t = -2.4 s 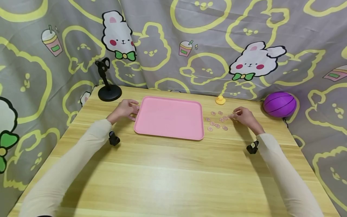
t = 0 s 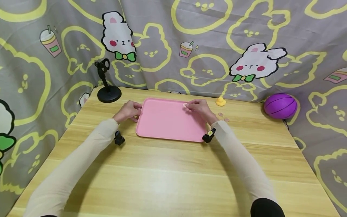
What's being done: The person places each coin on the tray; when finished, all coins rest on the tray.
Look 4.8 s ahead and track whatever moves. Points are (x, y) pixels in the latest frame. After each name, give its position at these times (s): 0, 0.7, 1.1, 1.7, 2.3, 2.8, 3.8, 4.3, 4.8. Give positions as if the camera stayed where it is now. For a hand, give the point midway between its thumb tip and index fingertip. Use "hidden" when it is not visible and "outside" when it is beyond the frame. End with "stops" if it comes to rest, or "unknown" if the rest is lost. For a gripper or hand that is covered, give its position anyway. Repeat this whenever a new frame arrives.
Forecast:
small round coin: (185, 105) (167, 104) stops
small round coin: (213, 115) (213, 115) (213, 115) (213, 115) hidden hidden (214, 115) (211, 114) (189, 109)
right hand: (187, 105) (168, 103) (166, 104) (173, 101) (193, 102) (212, 106) (215, 115) (212, 114) (191, 108)

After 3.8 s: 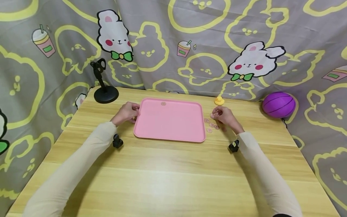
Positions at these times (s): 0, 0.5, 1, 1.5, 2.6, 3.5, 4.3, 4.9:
small round coin: (213, 115) (210, 114) (187, 109) (168, 108) (163, 109) stops
right hand: (213, 115) (211, 113) (190, 108) (169, 106) (163, 110) (193, 111) (208, 118) (208, 120)

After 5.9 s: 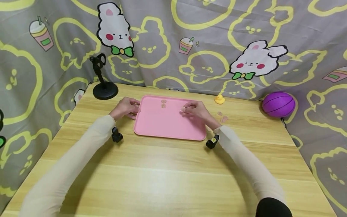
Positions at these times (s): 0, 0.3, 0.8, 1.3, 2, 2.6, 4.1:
small round coin: (182, 112) (172, 112) (163, 112) stops
right hand: (183, 109) (173, 109) (164, 111) (165, 112) (165, 113) (185, 107) (212, 123)

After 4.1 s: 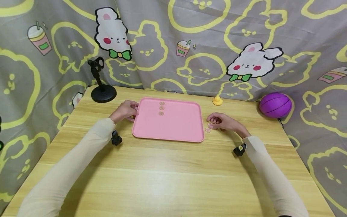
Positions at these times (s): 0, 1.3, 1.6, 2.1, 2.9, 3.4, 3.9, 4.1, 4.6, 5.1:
small round coin: (210, 125) (203, 115) (190, 117) (171, 119) (161, 119) stops
right hand: (209, 124) (204, 115) (193, 114) (173, 117) (161, 120) (162, 121) (164, 118) (169, 116) (188, 113) (208, 116)

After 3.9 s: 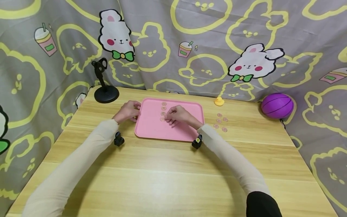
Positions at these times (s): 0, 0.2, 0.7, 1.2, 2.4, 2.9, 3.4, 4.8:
small round coin: (210, 130) (210, 130) (210, 130) (210, 130) (210, 129) (210, 128) (200, 124) (164, 126)
right hand: (166, 118) (171, 116) (190, 113) (209, 116) (210, 129) (210, 129) (203, 123) (164, 125)

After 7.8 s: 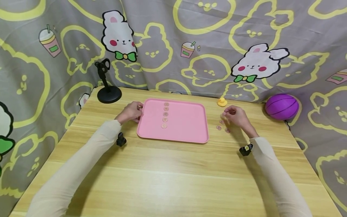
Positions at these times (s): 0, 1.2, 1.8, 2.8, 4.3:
small round coin: (223, 115) (222, 115) (204, 115) (174, 105) (173, 105)
right hand: (225, 113) (224, 116) (206, 111) (175, 105) (186, 103)

